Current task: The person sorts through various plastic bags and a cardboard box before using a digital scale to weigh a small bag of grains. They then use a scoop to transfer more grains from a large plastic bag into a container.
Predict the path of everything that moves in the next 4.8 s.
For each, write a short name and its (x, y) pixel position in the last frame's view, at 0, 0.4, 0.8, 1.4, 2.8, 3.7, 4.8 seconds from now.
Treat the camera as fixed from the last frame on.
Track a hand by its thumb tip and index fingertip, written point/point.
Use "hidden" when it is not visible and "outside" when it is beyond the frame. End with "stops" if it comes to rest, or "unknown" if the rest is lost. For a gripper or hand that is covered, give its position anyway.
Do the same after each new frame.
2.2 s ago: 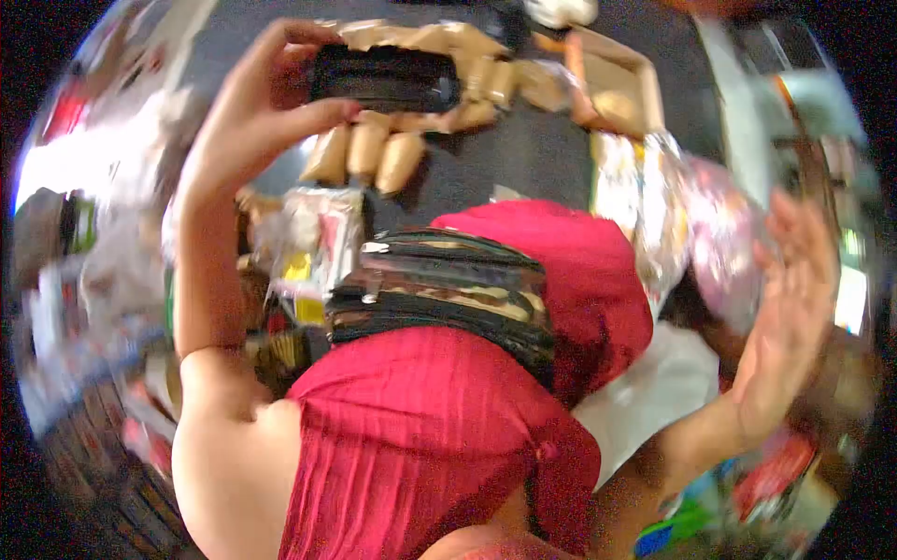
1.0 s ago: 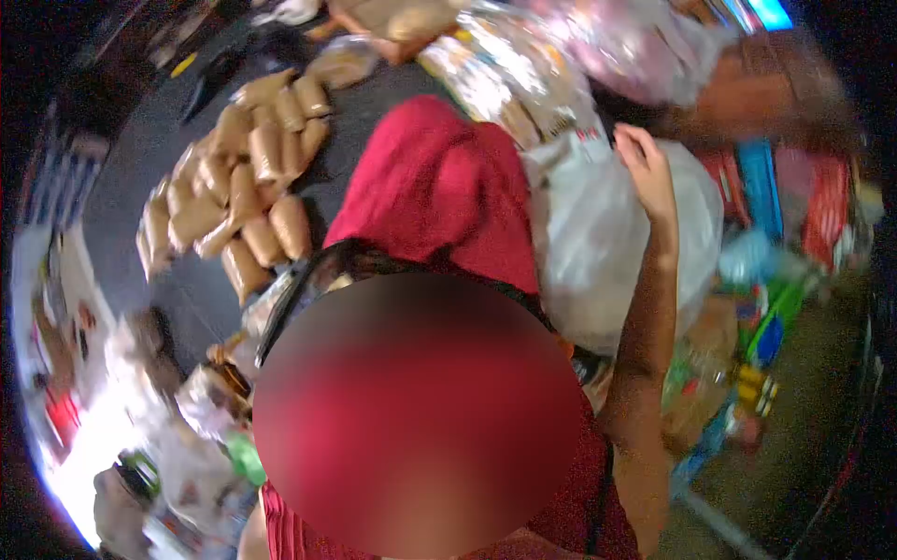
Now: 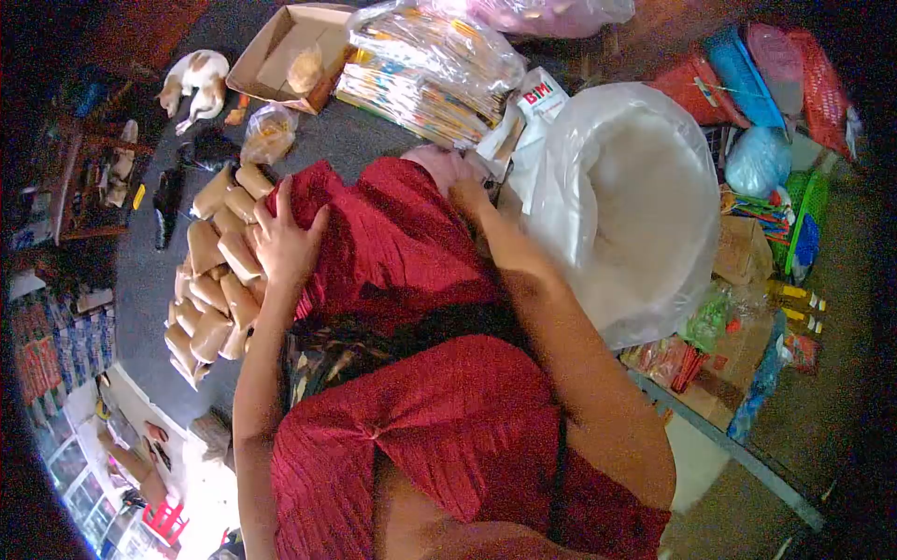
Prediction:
small pink plastic bag: (443, 168) (424, 140) (433, 82) (423, 2) (415, 59) (404, 56) (418, 59)
small clear bag with yellow contents: (269, 134) (269, 134) (269, 134) (269, 134) (269, 134) (308, 158) (405, 108)
left hand: (324, 209)/(286, 178) (320, 223)/(293, 192) (382, 200)/(373, 179) (480, 115)/(475, 102) (265, 163)/(264, 150) (286, 172)/(278, 174) (312, 113)/(315, 100)
right hand: (446, 187)/(448, 187) (437, 120)/(435, 114) (463, 10)/(471, 3) outside (438, 66)/(450, 31) (413, 85)/(428, 46) (343, 117)/(341, 108)

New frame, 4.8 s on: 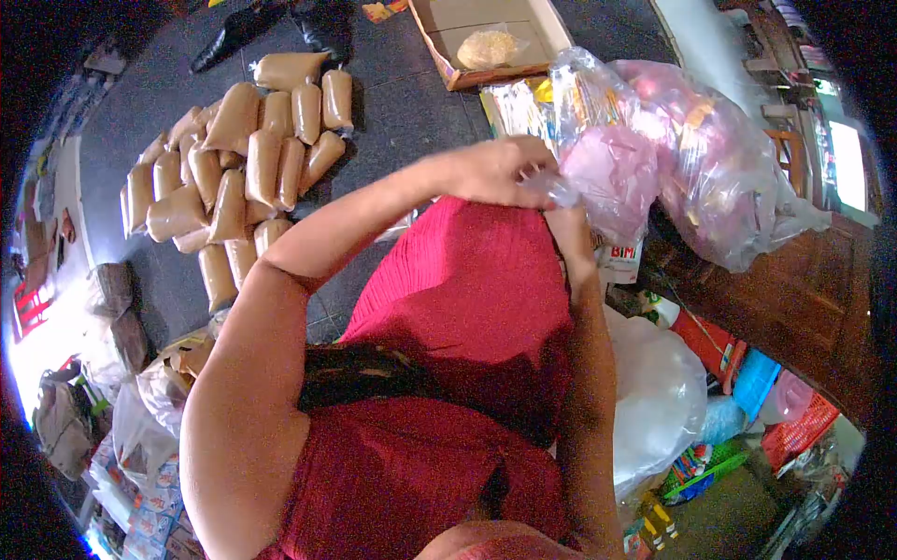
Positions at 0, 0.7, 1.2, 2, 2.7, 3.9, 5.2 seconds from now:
small pink plastic bag: (611, 175) (611, 175) (611, 175) (611, 175) (611, 175) (569, 198) (442, 153)
small clear bag with yellow contents: (549, 188) (585, 224) (587, 224) (588, 220) (589, 225) (583, 269) (648, 252)
open cardboard box: (491, 36) (480, 48) (451, 50) (430, 65) (437, 54) (483, 51) (483, 51)
left hand: (539, 190)/(546, 169) (451, 76)/(458, 65) (434, 94)/(438, 90) (400, 123)/(401, 114) (412, 118)/(414, 104) (569, 189)/(612, 185) (456, 208)/(444, 200)
right hand: (536, 195)/(540, 181) (590, 239)/(589, 233) (596, 250)/(594, 241) (597, 243)/(588, 240) (619, 231)/(634, 221) (601, 230)/(596, 225) (690, 253)/(690, 242)

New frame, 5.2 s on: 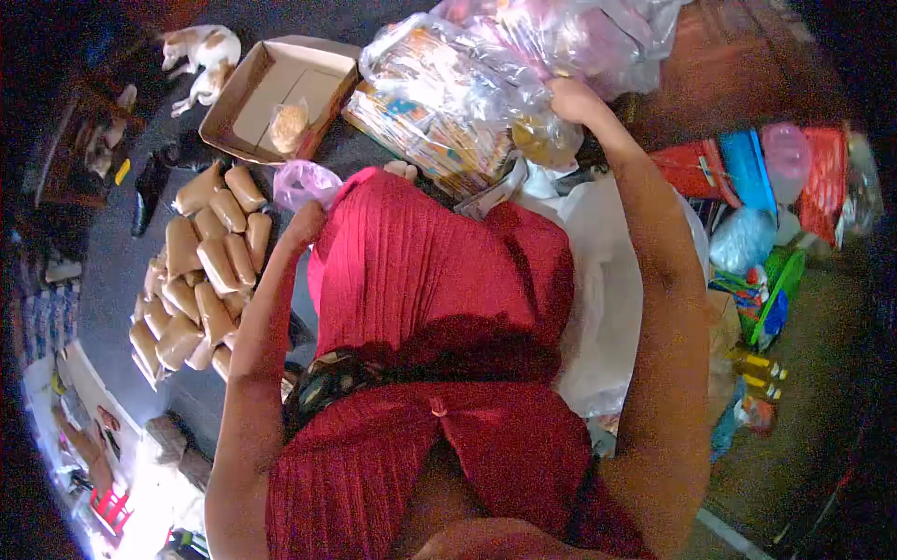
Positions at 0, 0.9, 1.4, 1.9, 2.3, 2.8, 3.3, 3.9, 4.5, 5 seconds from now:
small pink plastic bag: (306, 185) (327, 192) (390, 93) (517, 59) (483, 57) (527, 77) stops
small clear bag with yellow contents: (544, 137) (581, 131) (549, 171) (521, 185) (479, 177) (511, 191) (509, 189) (506, 171) (490, 172) (496, 168)
open cardboard box: (280, 101) (280, 101) (280, 101) (280, 101) (280, 101) (275, 107) (277, 124) (271, 108) (282, 107) (286, 105)
left hand: (332, 216)/(324, 217) (343, 192)/(325, 192) (409, 44)/(391, 46) (558, 29)/(562, 20) (518, 107)/(507, 78) (291, 157)/(279, 155) (283, 176)/(278, 170) (347, 83)/(347, 68) (355, 81)/(360, 76) (360, 80)/(359, 62)
right hand: (552, 100)/(548, 92) (602, 98)/(609, 97) (557, 150)/(559, 149) (533, 162)/(528, 157) (507, 159)/(499, 149) (529, 169)/(522, 156) (528, 172)/(524, 155) (528, 162)/(524, 149) stops

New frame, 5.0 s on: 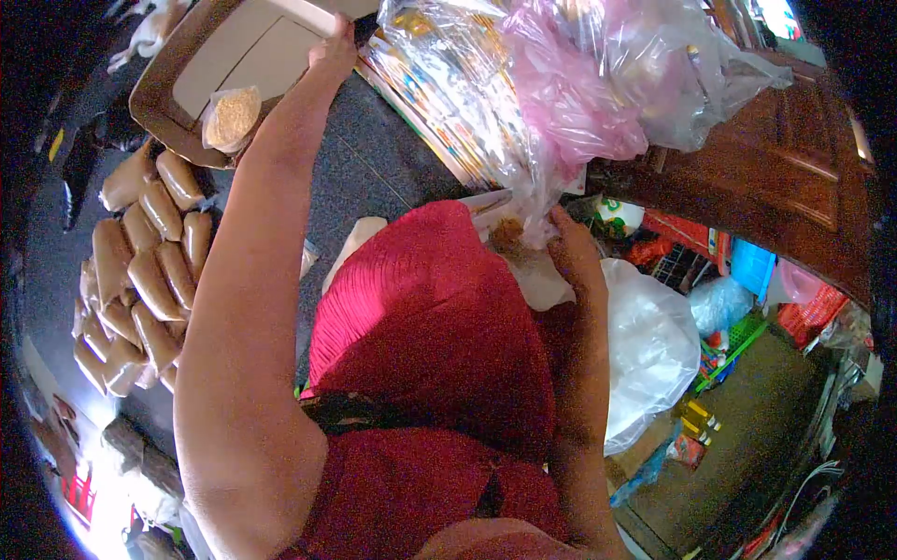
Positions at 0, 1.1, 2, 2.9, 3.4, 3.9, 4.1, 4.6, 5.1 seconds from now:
small clear bag with yellow contents: (519, 234) (512, 231) (519, 224) (520, 217) (546, 223) (498, 194) (489, 215) (456, 233) (456, 233)
open cardboard box: (238, 70) (250, 83) (273, 91) (332, 142) (333, 134) (333, 150) stops
left hand: (347, 45)/(350, 19) (368, 48)/(359, 19) (380, 99)/(345, 66) (455, 163)/(431, 125) (455, 182)/(445, 157) (439, 370)/(426, 340) (448, 440)/(435, 406) (446, 521)/(440, 474) (382, 433)/(380, 394)
right hand: (555, 243)/(550, 217) (549, 247)/(545, 218) (563, 238)/(556, 209) (558, 241)/(555, 214) (601, 232)/(601, 226) (569, 235)/(563, 212) (572, 253)/(560, 237) (664, 541)/(669, 522) (642, 472)/(650, 453)

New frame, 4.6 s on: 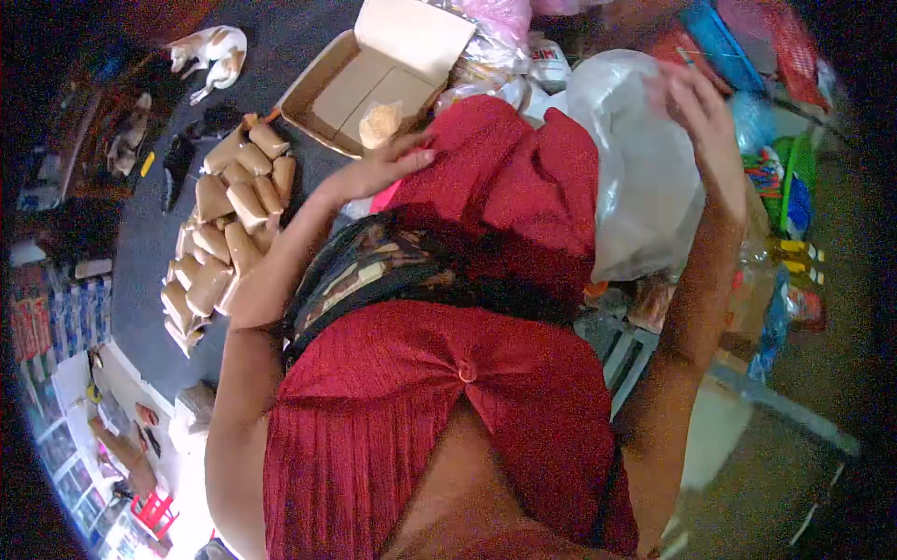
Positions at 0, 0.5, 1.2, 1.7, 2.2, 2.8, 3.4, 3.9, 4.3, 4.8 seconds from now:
large white plastic sack: (638, 165) (638, 165) (618, 155) (637, 150) stops
left hand: (428, 164)/(425, 139) (394, 155)/(395, 140) (563, 88)/(567, 57) (576, 65)/(563, 40) (585, 89)/(556, 59) (488, 41)/(473, 33) (374, 139)/(374, 126) (375, 162)/(373, 152) (312, 237)/(312, 233) (270, 246)/(274, 243)
right hand: (672, 79)/(656, 67) (664, 139)/(663, 130) (619, 149)/(634, 128) (711, 177)/(735, 179) (695, 171)/(721, 162) (707, 156)/(720, 146) (683, 140)/(688, 134) (661, 168)/(664, 159) (596, 131)/(604, 124) (676, 136)/(681, 127)

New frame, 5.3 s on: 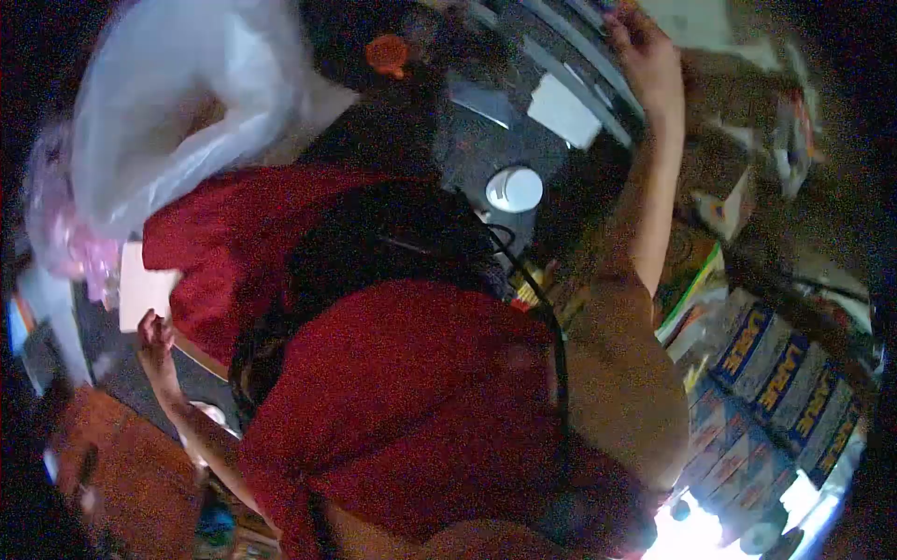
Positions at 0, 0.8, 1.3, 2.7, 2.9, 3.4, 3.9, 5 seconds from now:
white digital scale: (514, 189) (519, 186) (325, 22) (226, 441) (273, 414) (282, 377) (280, 379) (277, 383)
left hand: (158, 322)/(153, 308) (190, 297)/(178, 279) (209, 344)/(195, 331) (239, 464)/(233, 459) (276, 426)/(272, 426) (286, 379)/(284, 377) stops
right hand: (614, 19)/(614, 11) (338, 138)/(348, 110) (340, 28)/outside (184, 413)/(187, 402) (207, 400)/(211, 390) stops

